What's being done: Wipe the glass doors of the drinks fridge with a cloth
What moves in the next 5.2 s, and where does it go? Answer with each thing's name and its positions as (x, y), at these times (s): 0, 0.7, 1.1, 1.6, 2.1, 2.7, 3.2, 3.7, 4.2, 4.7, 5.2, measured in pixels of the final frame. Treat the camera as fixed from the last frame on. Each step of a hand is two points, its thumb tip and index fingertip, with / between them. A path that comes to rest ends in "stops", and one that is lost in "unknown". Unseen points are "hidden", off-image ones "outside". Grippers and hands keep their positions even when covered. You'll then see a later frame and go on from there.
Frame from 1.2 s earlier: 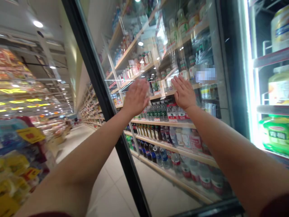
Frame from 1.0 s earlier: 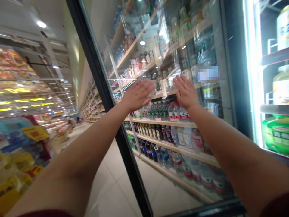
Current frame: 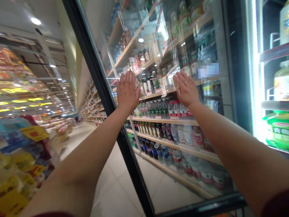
patterned white cloth: (133, 83) (140, 91) (142, 94) (131, 89) (132, 96) (162, 115) (156, 103) (149, 97) (144, 90) (142, 88) (170, 116)
black-framed glass fridge door: (167, 87) (168, 86) (167, 86) (167, 86) (167, 86) (167, 86) (167, 86) (167, 86) (161, 85) (157, 82) (159, 84)
left hand: (140, 90)/(136, 76) (145, 99)/(146, 87) (146, 102)/(149, 88) (138, 100)/(137, 84) (138, 103)/(132, 88) (164, 120)/(172, 109) (155, 113)/(161, 104) (152, 105)/(157, 93) (148, 102)/(146, 84) (147, 108)/(142, 81) (145, 106)/(132, 82)
right hand: (178, 89)/(172, 76) (179, 89)/(173, 76) (179, 89)/(173, 76) (179, 89)/(173, 76) (179, 89)/(173, 76) (179, 89)/(173, 75) (179, 89)/(173, 75) (180, 89)/(174, 75) (175, 94)/(173, 78) (144, 106)/(130, 89) (171, 131)/(162, 120)

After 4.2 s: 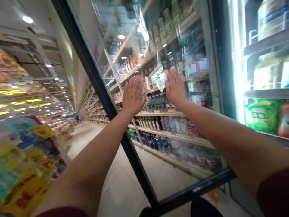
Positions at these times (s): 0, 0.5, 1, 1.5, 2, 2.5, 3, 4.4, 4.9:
patterned white cloth: (141, 86) (139, 84) (163, 107) (156, 118) (163, 119) (159, 111) (155, 107) (155, 112) (156, 118)
black-framed glass fridge door: (156, 81) (151, 79) (153, 81) stops
left hand: (145, 96)/(143, 80) (144, 101)/(138, 79) (142, 99)/(130, 79) (139, 99)/(128, 82) stops
right hand: (168, 88)/(166, 74) (142, 99)/(129, 86) (164, 119)/(157, 111) (160, 128)/(153, 120) (164, 131)/(159, 121) (159, 124)/(153, 115) (155, 123)/(151, 112) (155, 125)/(151, 115) (154, 129)/(150, 119)

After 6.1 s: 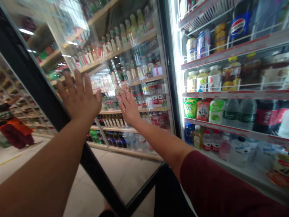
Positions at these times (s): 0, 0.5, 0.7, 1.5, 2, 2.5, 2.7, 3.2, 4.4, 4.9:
patterned white cloth: (123, 92) (133, 96) (138, 106) (154, 95) (154, 87) (119, 68) (128, 61) hidden (146, 87) (145, 95)
right hand: (121, 107)/(120, 98) (130, 106)/(129, 98) (136, 111)/(136, 104) (147, 97)/(148, 91) (147, 88)/(149, 83) (122, 78)/(119, 69) (119, 68)/(120, 62) unknown

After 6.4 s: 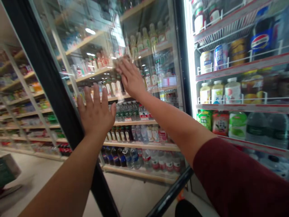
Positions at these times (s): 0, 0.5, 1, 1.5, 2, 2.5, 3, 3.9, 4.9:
patterned white cloth: (122, 63) (122, 46) (96, 49) (116, 35) (106, 35) (112, 43) (135, 43) (152, 68) (150, 87)
right hand: (120, 76)/(116, 66) (115, 53)/(116, 44) (102, 58)/(94, 47) (111, 49)/(108, 35) (108, 48)/(102, 33) (118, 56)/(111, 43) (130, 53)/(130, 43) (154, 73)/(154, 65) (151, 95)/(147, 86)

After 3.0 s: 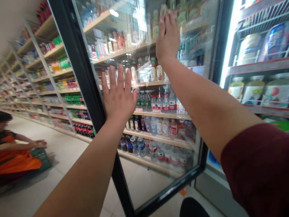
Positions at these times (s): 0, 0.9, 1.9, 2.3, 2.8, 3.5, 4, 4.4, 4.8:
patterned white cloth: (167, 14) (180, 51) (175, 74) (155, 81) (155, 61) (141, 68) (144, 91) (140, 106) (148, 125)
left hand: (137, 91)/(131, 70) (139, 91)/(129, 70) (138, 90)/(130, 69) (136, 89)/(129, 69) (137, 90)/(131, 70) (143, 97)/(146, 81) (144, 104)/(144, 100) (144, 122)/(149, 109) (144, 137)/(155, 127)
right hand: (159, 27)/(160, 13) (181, 58)/(181, 48) (175, 84)/(171, 73) (156, 92)/(151, 81) (154, 74)/(149, 60) (148, 76)/(147, 53) (173, 103)/(174, 91) stops

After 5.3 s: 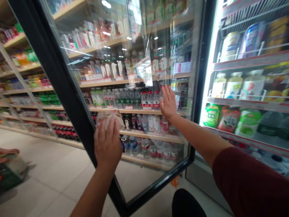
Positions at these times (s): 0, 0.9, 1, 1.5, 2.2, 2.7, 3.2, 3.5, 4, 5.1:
patterned white cloth: (109, 121) (131, 131) (144, 144) (124, 126) (144, 126) (126, 98) (132, 95) (132, 94) (138, 87) (149, 27)
left hand: (123, 139)/(127, 126) (131, 143)/(139, 131) (133, 150)/(145, 139) (127, 141)/(132, 129) (138, 132)/(150, 123) (134, 114)/(139, 100) (133, 106)/(135, 91) (128, 107)/(125, 90) (134, 107)/(130, 89) (134, 107)/(130, 89)
right hand: (161, 100)/(161, 88) (161, 100)/(161, 88) (161, 100)/(161, 88) (160, 100)/(161, 88) (160, 100)/(161, 88) (160, 100)/(160, 87) (160, 101)/(160, 88) (131, 115)/(121, 104) (145, 96)/(135, 88) (137, 46)/(125, 30)

